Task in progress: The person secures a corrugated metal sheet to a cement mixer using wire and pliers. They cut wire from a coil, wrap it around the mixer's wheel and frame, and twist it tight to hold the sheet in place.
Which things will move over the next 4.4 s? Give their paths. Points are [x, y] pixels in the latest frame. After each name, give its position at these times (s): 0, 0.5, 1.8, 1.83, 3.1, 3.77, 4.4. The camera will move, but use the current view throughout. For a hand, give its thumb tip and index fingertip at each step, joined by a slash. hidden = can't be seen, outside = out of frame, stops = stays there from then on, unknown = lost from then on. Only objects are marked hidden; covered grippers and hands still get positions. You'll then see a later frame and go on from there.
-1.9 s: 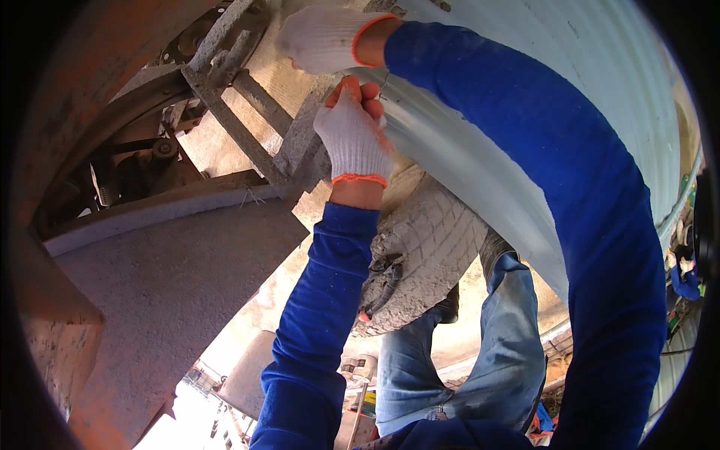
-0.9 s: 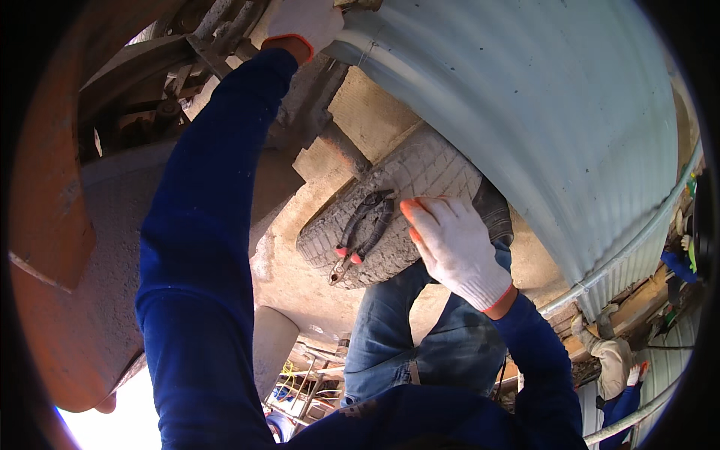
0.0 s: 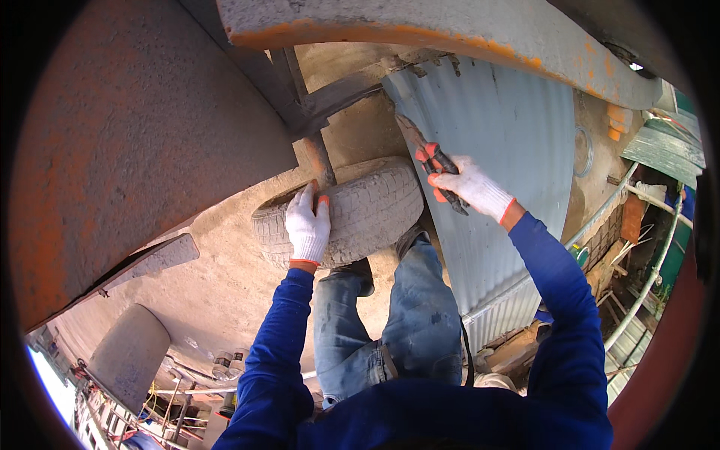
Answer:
black pliers with red-trimmed handles: [434, 163] [438, 94] [439, 84] [440, 85] [437, 84] [431, 83] hidden
right hand: [429, 178]/[422, 168] [444, 101]/[429, 97] [435, 76]/[431, 75] [435, 78]/[432, 77] [466, 99]/[462, 87] [454, 99]/[455, 82] [436, 117]/[441, 108]

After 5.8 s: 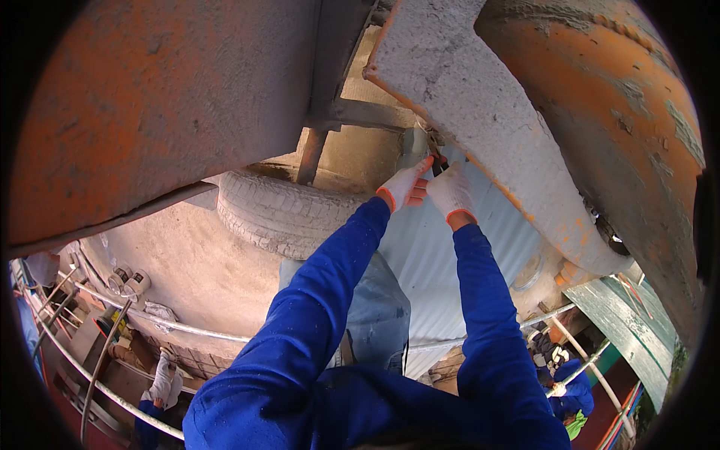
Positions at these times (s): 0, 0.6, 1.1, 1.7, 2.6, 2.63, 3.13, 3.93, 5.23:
black pliers with red-trimmed handles: [438, 160] [443, 188] [440, 190] [436, 192] [443, 187] [443, 188] [441, 179] [442, 184] hidden
left hand: [426, 167]/[426, 170] [442, 159]/[443, 160] [450, 155]/[455, 157] [437, 161]/[435, 168] [450, 168]/[449, 169] [450, 172]/[448, 172] [445, 169]/[442, 167] [449, 154]/[449, 163] [413, 164]/[409, 158]
right hand: [432, 185]/[446, 178] [455, 171]/[435, 170] [447, 186]/[454, 183] [447, 182]/[434, 176] [439, 195]/[446, 191] [439, 196]/[445, 193] [435, 184]/[444, 181] [449, 171]/[444, 165] [435, 187]/[441, 187]

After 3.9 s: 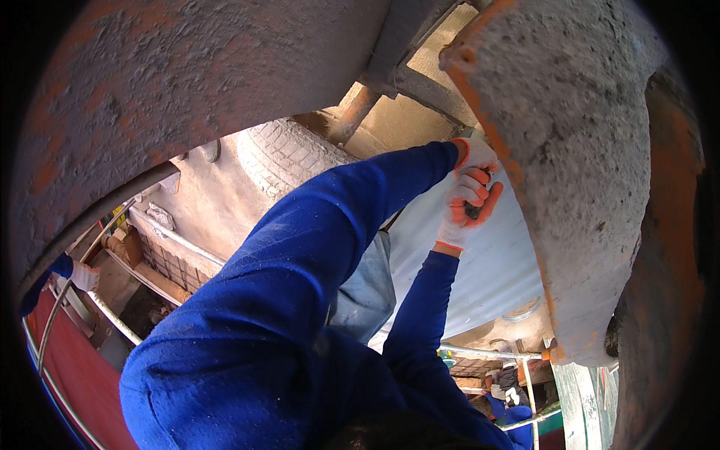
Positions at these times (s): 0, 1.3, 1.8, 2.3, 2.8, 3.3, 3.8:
black pliers with red-trimmed handles: [477, 196] hidden [483, 178] [475, 186] [465, 190] [473, 199] [475, 187]
left hand: [495, 165]/[492, 174] [454, 162]/[453, 153] [459, 168]/[456, 162] [457, 133]/[441, 134] [483, 165]/[475, 169] [482, 148]/[480, 156] [432, 176]/[438, 191]
right hand: [489, 185]/[487, 176] [468, 193]/[474, 195] [470, 194]/[476, 198] [459, 188]/[462, 196] [475, 176]/[461, 177] [481, 177]/[477, 167] [479, 178]/[468, 167]

